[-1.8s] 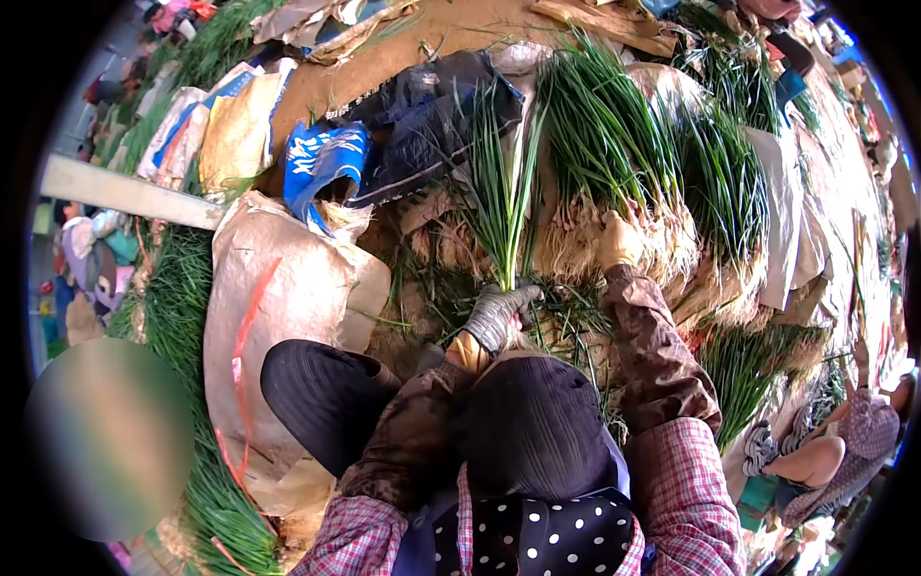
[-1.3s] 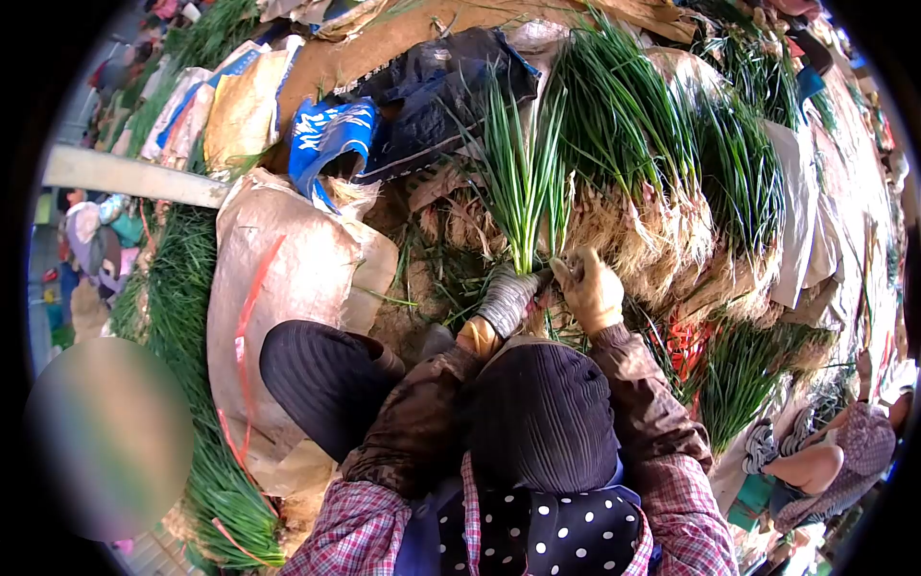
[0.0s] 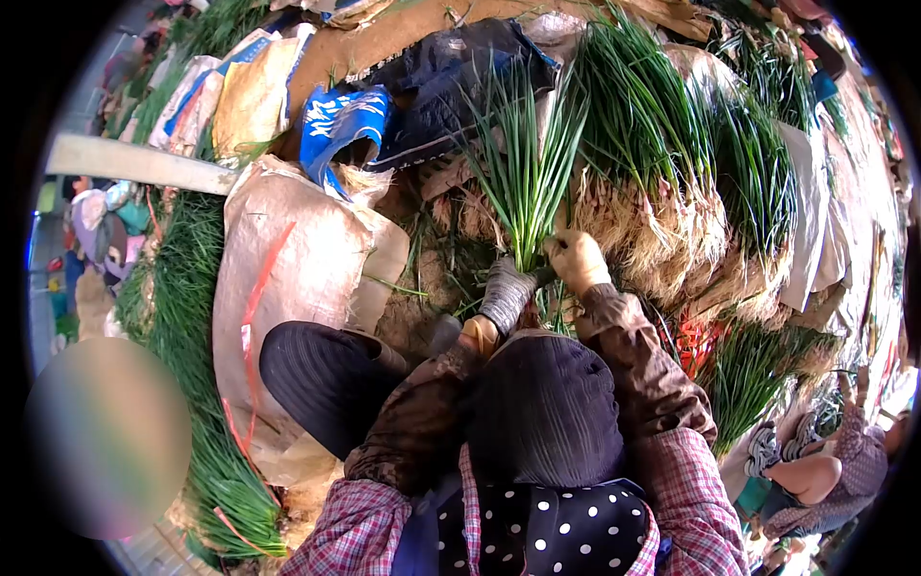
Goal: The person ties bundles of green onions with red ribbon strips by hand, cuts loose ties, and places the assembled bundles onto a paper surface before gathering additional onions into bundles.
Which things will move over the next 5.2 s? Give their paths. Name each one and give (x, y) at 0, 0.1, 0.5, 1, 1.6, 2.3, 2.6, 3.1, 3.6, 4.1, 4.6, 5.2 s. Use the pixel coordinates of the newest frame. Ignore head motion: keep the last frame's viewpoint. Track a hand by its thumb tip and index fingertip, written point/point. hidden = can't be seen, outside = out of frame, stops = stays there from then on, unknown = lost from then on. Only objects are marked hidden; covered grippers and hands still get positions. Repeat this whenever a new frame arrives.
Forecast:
bunch of green onions: (527, 213) (526, 216) (482, 182) (488, 220) (480, 209) (489, 219) (498, 219) (456, 175) (499, 195) (512, 197) (516, 204) (520, 214)
left hand: (543, 272)/(534, 275) (543, 270)/(535, 271) (513, 232)/(512, 228) (526, 261)/(520, 255) (519, 259)/(512, 251) (525, 260)/(517, 267) (535, 270)/(530, 262) (509, 226)/(510, 175) (542, 234)/(543, 223) (555, 251)/(552, 241) (557, 248)/(547, 253) (555, 269)/(547, 270)
right hand: (547, 245)/(551, 245) (544, 257)/(547, 252) (544, 281)/(548, 275) (526, 296)/(529, 290) (534, 225)/(537, 222) (525, 235)/(524, 238) (555, 251)/(553, 255) (577, 348)/(584, 343) (592, 198)/(603, 203) (582, 237)/(588, 231) (554, 283)/(560, 273) (563, 247)/(563, 252)

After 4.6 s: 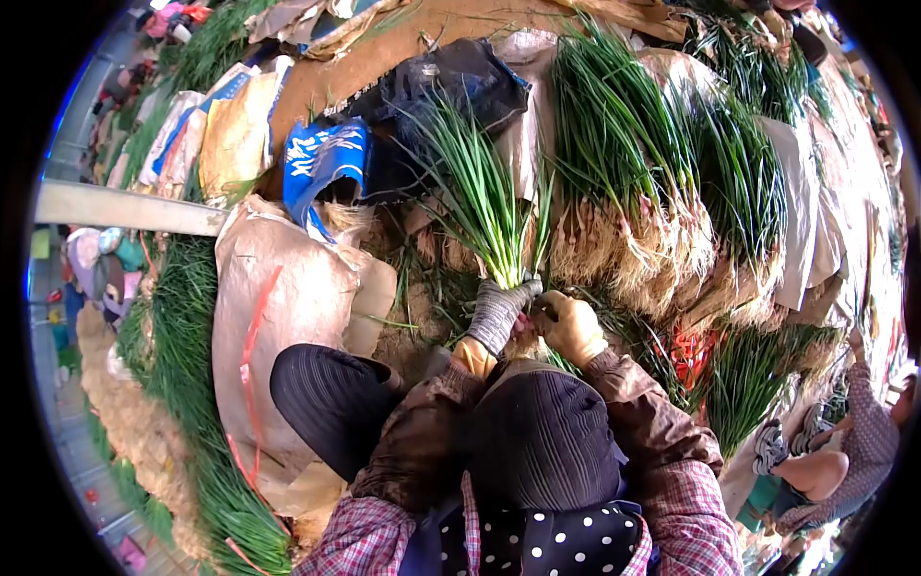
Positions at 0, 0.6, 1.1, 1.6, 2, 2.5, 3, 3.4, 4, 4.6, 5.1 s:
bunch of green onions: (494, 238) (498, 247) (470, 222) (492, 238) (485, 235) (497, 245) (477, 240) (481, 251) (487, 248) (486, 246) (496, 249)
left hand: (537, 279)/(528, 284) (537, 299)/(529, 300) (528, 276)/(528, 280) (531, 291)/(527, 286) (528, 286)/(522, 287) (536, 289)/(528, 309) (527, 283)/(526, 277) (524, 289)/(524, 289) (528, 300)/(523, 302) (518, 289)/(515, 293) (526, 296)/(522, 308)
right hand: (537, 314)/(542, 303) (545, 276)/(546, 280) (558, 268)/(559, 269) (553, 292)/(551, 291) (578, 215)/(581, 221) (536, 283)/(541, 277) (548, 329)/(559, 332) (550, 262)/(559, 265) (536, 281)/(536, 283) (541, 275)/(545, 277) (527, 267)/(532, 263)

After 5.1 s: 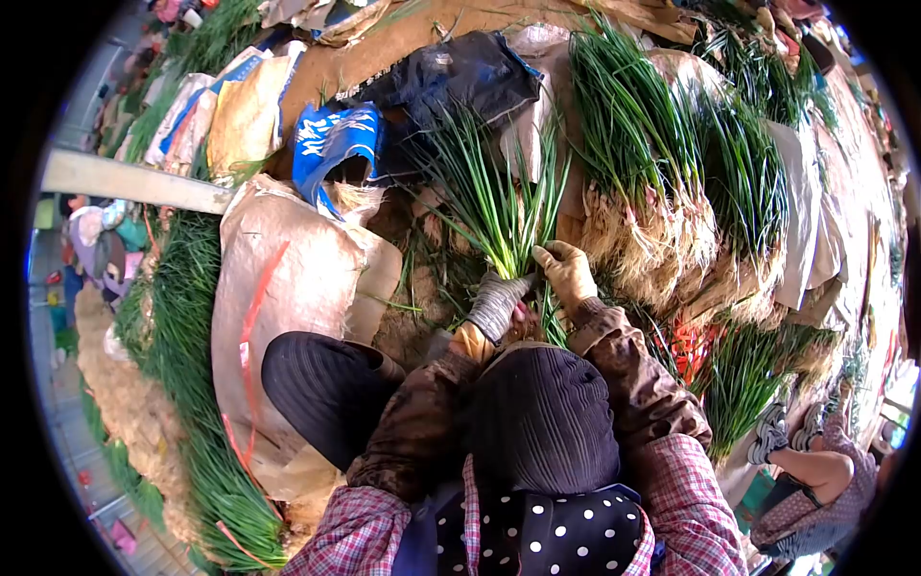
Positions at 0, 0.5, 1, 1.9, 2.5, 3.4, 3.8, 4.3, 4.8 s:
bunch of green onions: (505, 230) (503, 225) (501, 228) (495, 220) (424, 195) (535, 209) (549, 210) (566, 210) (563, 213)
left hand: (533, 277)/(528, 289) (538, 271)/(532, 270) (537, 278)/(534, 277) (529, 270)/(524, 271) (488, 237)/(490, 226) (576, 258)/(572, 274) (585, 267)/(580, 283) (603, 275)/(590, 283) (596, 273)/(598, 279)
right hand: (535, 249)/(539, 246) (545, 308)/(556, 290) (553, 287)/(559, 285) (509, 303)/(512, 303) (593, 432)/(601, 424) (616, 176)/(618, 176) (588, 241)/(592, 240) (642, 229)/(649, 235) (615, 256)/(611, 258)

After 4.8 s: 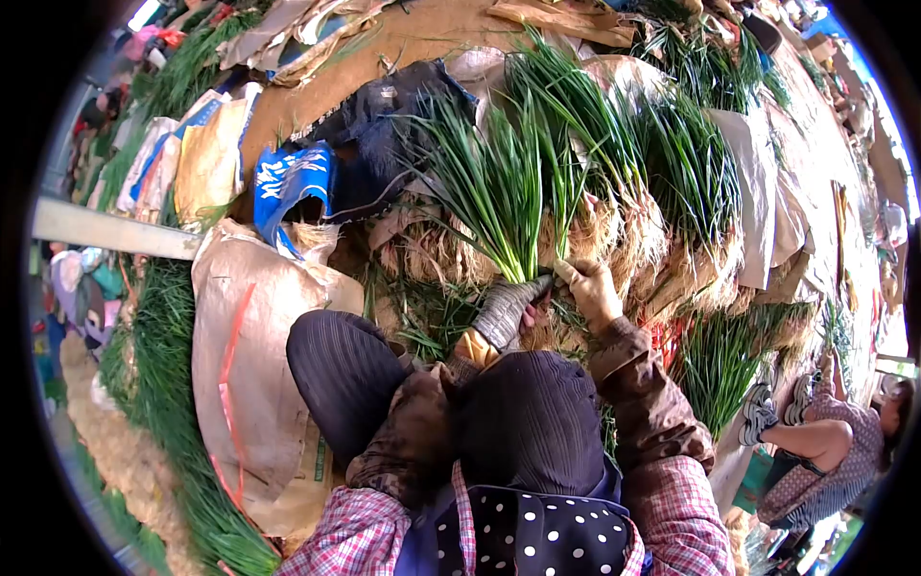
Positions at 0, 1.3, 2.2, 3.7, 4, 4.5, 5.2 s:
bunch of green onions: (504, 230) (477, 240) (476, 241) (463, 237) (471, 235) (497, 227) (491, 234)
left hand: (542, 284)/(545, 290) (520, 288)/(514, 278) (514, 287)/(507, 308) (501, 273)/(496, 281) (512, 275)/(511, 278) (530, 291)/(526, 301) (526, 282)/(523, 277)
right hand: (557, 265)/(556, 268) (575, 344)/(579, 330) (507, 268)/(514, 264) (549, 242)/(557, 242) (561, 283)/(566, 275) (526, 259)/(534, 260) (534, 269)/(533, 269)

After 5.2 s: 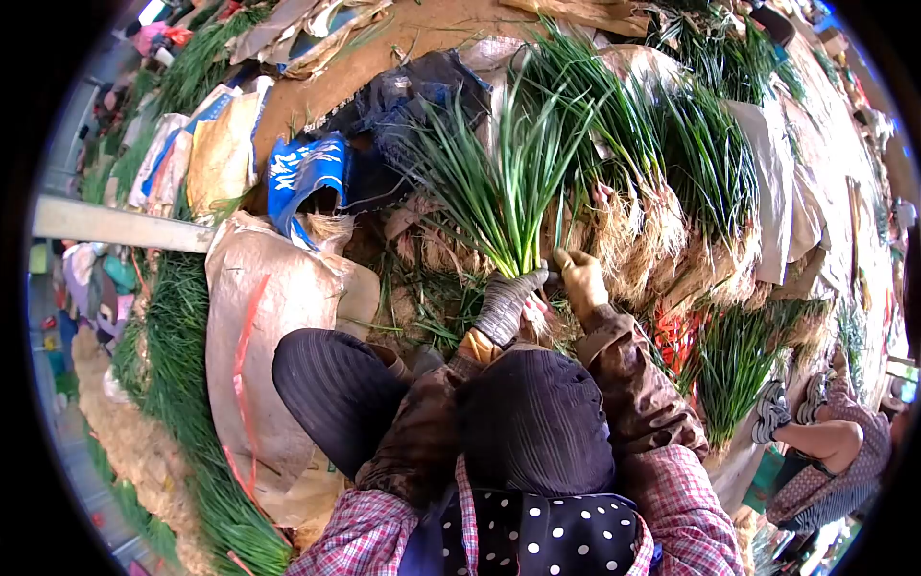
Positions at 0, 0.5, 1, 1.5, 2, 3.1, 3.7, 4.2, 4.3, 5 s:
bunch of green onions: (509, 223) (504, 229) (518, 225) (497, 226) (507, 229) (497, 228) (483, 223) (500, 228) (499, 229) (485, 227)
left hand: (544, 273)/(541, 268) (544, 275)/(541, 289) (549, 281)/(548, 286) (537, 268)/(534, 288) (541, 280)/(541, 287) (528, 286)/(517, 291) (523, 268)/(524, 283) (535, 283)/(529, 286) (534, 284)/(527, 289) (528, 278)/(528, 282)
right hand: (552, 259)/(551, 259) (582, 200)/(591, 201) (568, 265)/(562, 273) (590, 200)/(602, 204) (549, 246)/(547, 252) (545, 269)/(540, 271) (565, 184)/(570, 178) (539, 268)/(537, 276) (538, 268)/(534, 276) (598, 184)/(607, 188)

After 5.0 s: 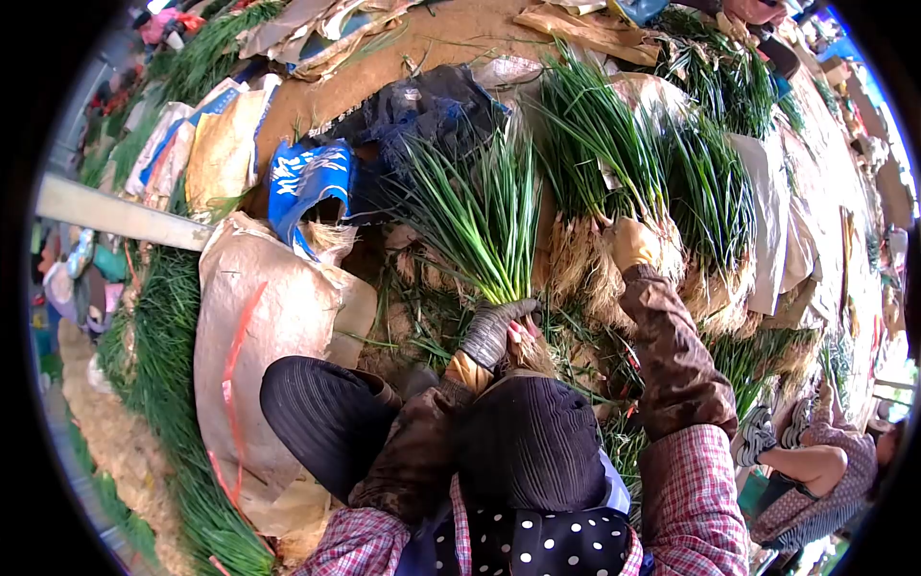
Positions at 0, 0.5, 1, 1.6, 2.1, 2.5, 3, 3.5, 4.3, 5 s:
bunch of green onions: (494, 252) (499, 256) (501, 254) (497, 253) (501, 255) (502, 256) (474, 241) (497, 259) (494, 256) (506, 253)
left hand: (533, 305)/(533, 309) (531, 305)/(539, 301) (533, 305)/(543, 308) (532, 302)/(538, 295) (535, 303)/(532, 322) (531, 304)/(538, 312) (517, 296)/(525, 272) (540, 303)/(545, 293) (536, 302)/(533, 303) (545, 304)/(548, 320)
right hand: (605, 214)/(612, 219) (558, 312)/(553, 306) (534, 291)/(537, 291) (567, 286)/(574, 289) (541, 272)/(537, 275) (565, 250)/(569, 245) (576, 312)/(580, 317) (603, 240)/(617, 242) (549, 277)/(546, 274) (595, 215)/(600, 214)

